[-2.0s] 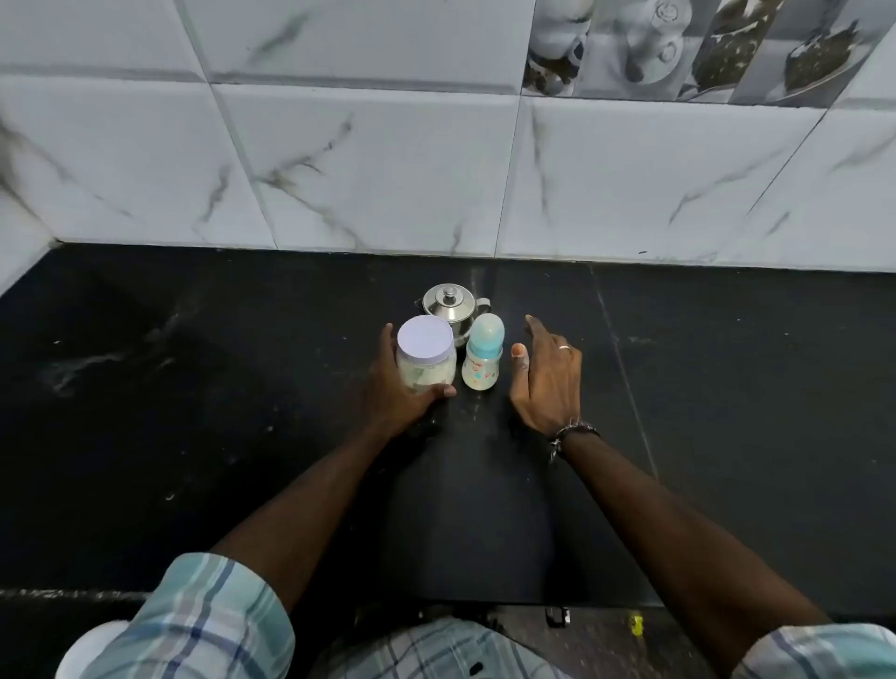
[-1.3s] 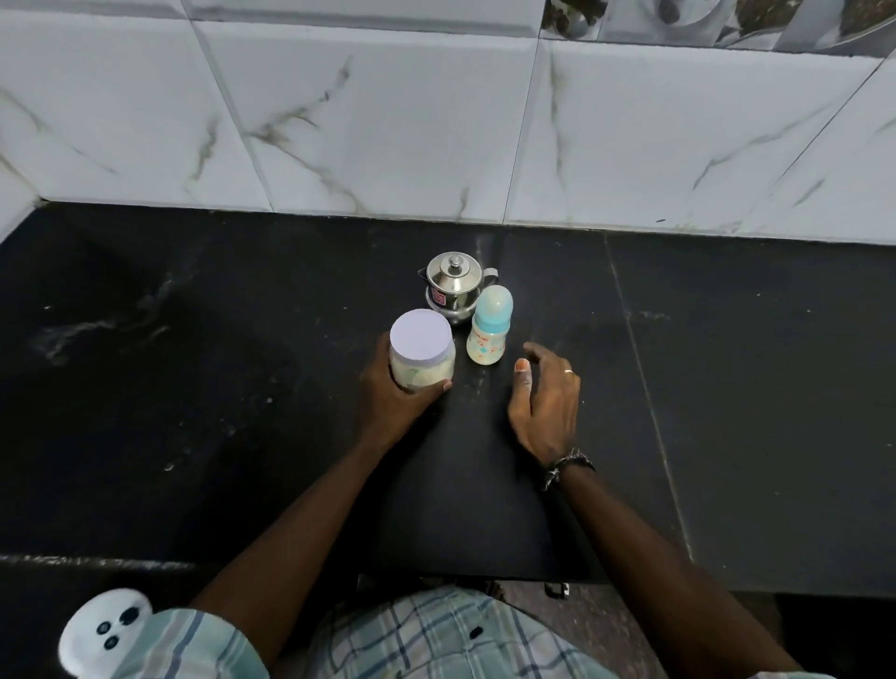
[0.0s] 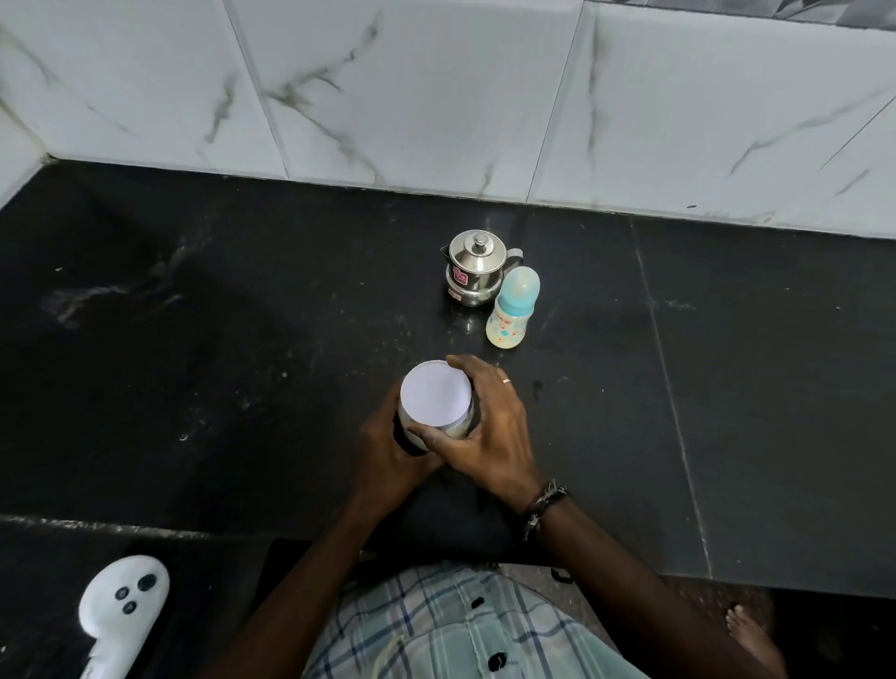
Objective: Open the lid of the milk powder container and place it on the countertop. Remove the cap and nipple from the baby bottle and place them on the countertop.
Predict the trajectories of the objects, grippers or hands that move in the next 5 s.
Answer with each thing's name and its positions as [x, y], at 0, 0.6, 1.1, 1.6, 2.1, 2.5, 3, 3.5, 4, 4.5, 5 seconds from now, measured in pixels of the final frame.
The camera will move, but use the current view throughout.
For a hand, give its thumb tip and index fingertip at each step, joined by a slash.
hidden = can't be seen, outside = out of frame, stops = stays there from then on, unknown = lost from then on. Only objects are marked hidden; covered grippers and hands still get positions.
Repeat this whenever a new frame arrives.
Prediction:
clear milk powder jar: [424, 434] [409, 419] [420, 432] [414, 430] [428, 414] [436, 410] stops
lavender jar lid: [435, 393] [410, 397] [421, 409] [442, 402] [465, 394] [493, 456] [450, 497] [450, 487] stops
printed baby bottle: [507, 328] [507, 328] [507, 328] [507, 328] [507, 328] [507, 328] [507, 328] [507, 328] [506, 335] [526, 417] [527, 423]
clear bottle cap: [521, 284] [521, 284] [521, 284] [521, 284] [521, 284] [521, 284] [521, 284] [521, 284] [520, 293] [546, 383] [550, 391]
bottle nipple with blue ring: [517, 302] [517, 302] [517, 302] [517, 302] [517, 302] [517, 302] [517, 302] [517, 302] [515, 311] [539, 400] [544, 404]
left hand: [454, 445]/[419, 378] [453, 453]/[418, 388] [455, 450]/[416, 387] [452, 456]/[423, 398] [460, 450]/[420, 374] [457, 449]/[415, 377] [460, 456]/[412, 373] [456, 451]/[402, 372] [449, 456]/[400, 377] [460, 453]/[433, 437] [551, 463]/[507, 390]
right hand: [412, 424]/[451, 360] [398, 399]/[430, 361] [438, 426]/[404, 381] [418, 399]/[401, 372] [454, 429]/[440, 360] [482, 489]/[513, 445] [445, 533]/[469, 514] [519, 333]/[559, 297] [495, 327]/[532, 268] [517, 416]/[554, 346] [522, 423]/[570, 342]

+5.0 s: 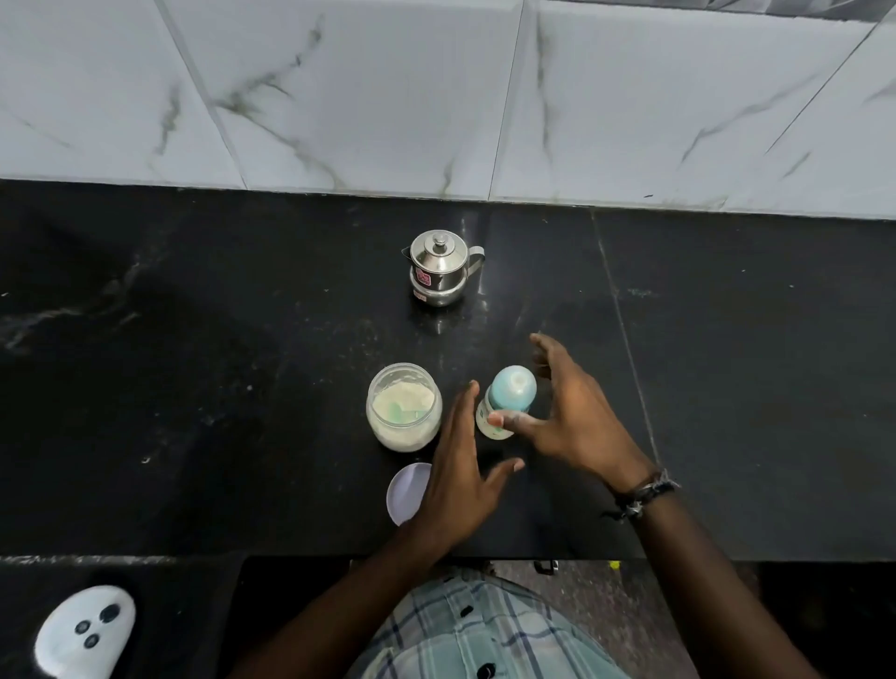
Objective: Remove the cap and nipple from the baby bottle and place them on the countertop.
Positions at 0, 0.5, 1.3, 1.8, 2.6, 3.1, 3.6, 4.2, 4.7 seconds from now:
clear bottle cap: [514, 385] [510, 385] [579, 384] [595, 429] [608, 443] [608, 443] [608, 443] [585, 452] [593, 433]
left hand: [520, 457]/[473, 388] [521, 416]/[503, 378] [528, 418]/[504, 377] [527, 422]/[499, 377] [514, 417]/[503, 378] [521, 416]/[502, 378] [528, 423]/[501, 381] stops
right hand: [487, 420]/[531, 336] [482, 401]/[515, 371] [563, 390]/[560, 357] [576, 444]/[601, 389] [480, 408]/[521, 341] [495, 410]/[498, 356] [523, 450]/[564, 362] [550, 480]/[573, 438] [557, 464]/[594, 414]

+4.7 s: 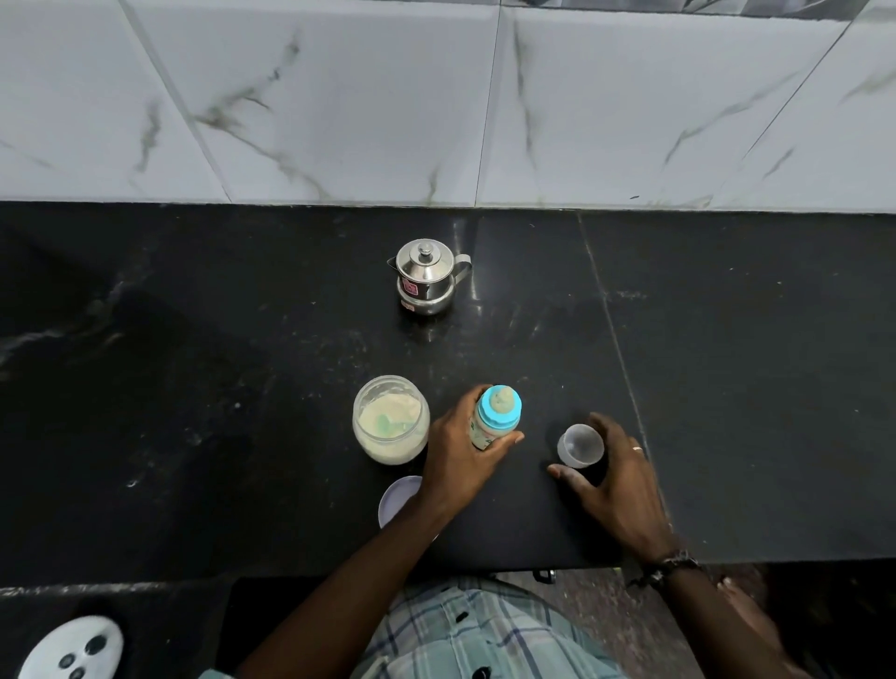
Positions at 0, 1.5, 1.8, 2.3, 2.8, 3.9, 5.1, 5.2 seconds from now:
bottle nipple with blue ring: [500, 406] [499, 406] [500, 405] [517, 368] [573, 376] [535, 379] [517, 389] [517, 388]
right hand: [550, 472]/[586, 421] [502, 436]/[490, 358] [467, 418]/[510, 343] [513, 391]/[506, 322] [560, 384]/[559, 356] [521, 396]/[523, 363] [504, 408]/[503, 370] [505, 410]/[502, 370]

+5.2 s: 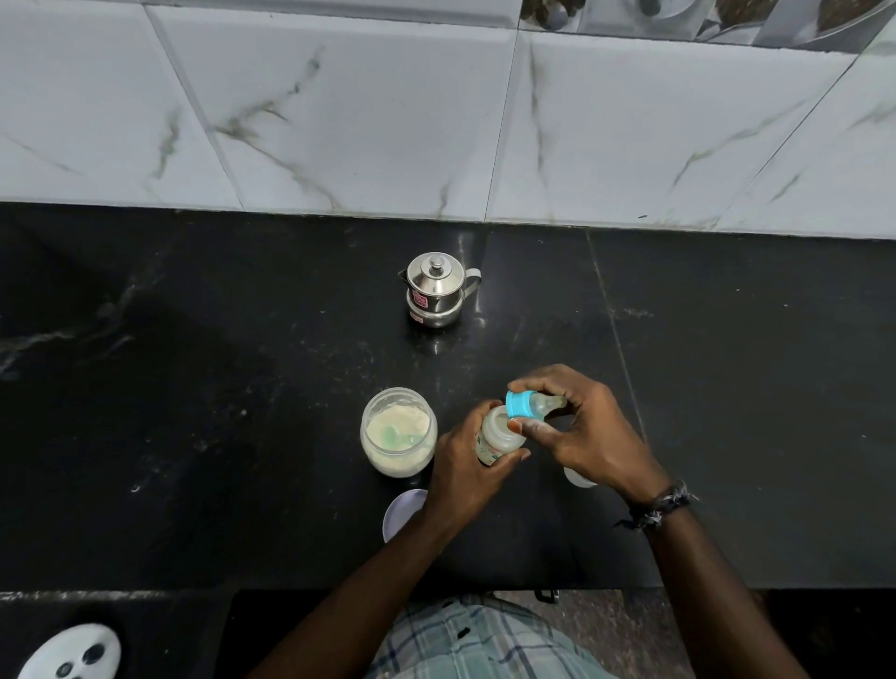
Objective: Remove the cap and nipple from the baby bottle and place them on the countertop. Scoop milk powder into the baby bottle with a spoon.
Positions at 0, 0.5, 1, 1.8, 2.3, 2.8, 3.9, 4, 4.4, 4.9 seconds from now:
bottle nipple with blue ring: [526, 405] [543, 399] [565, 395] [568, 415] [571, 429] stops
right hand: [513, 426]/[512, 386] [531, 407]/[519, 380] [558, 414]/[558, 392] [570, 434]/[550, 398] [508, 373]/[507, 339] unknown

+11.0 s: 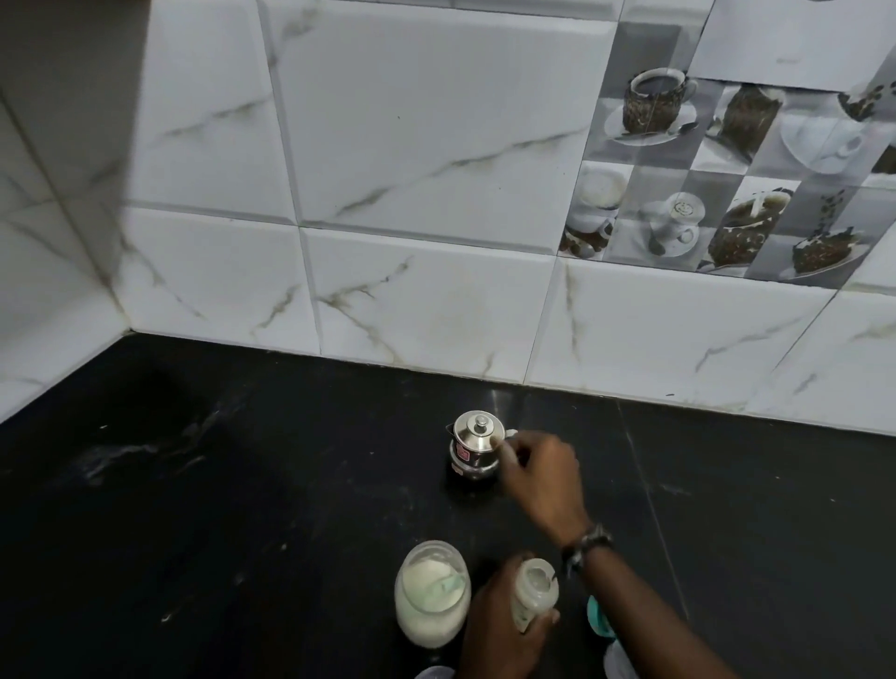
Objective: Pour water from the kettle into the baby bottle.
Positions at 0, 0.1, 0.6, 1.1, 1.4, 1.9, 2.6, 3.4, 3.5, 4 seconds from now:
printed baby bottle: hidden hidden [533, 591] [533, 588] [534, 574] [534, 567] stops
small steel kettle: [476, 444] [476, 444] [475, 444] [492, 458] [548, 473] [603, 535] stops

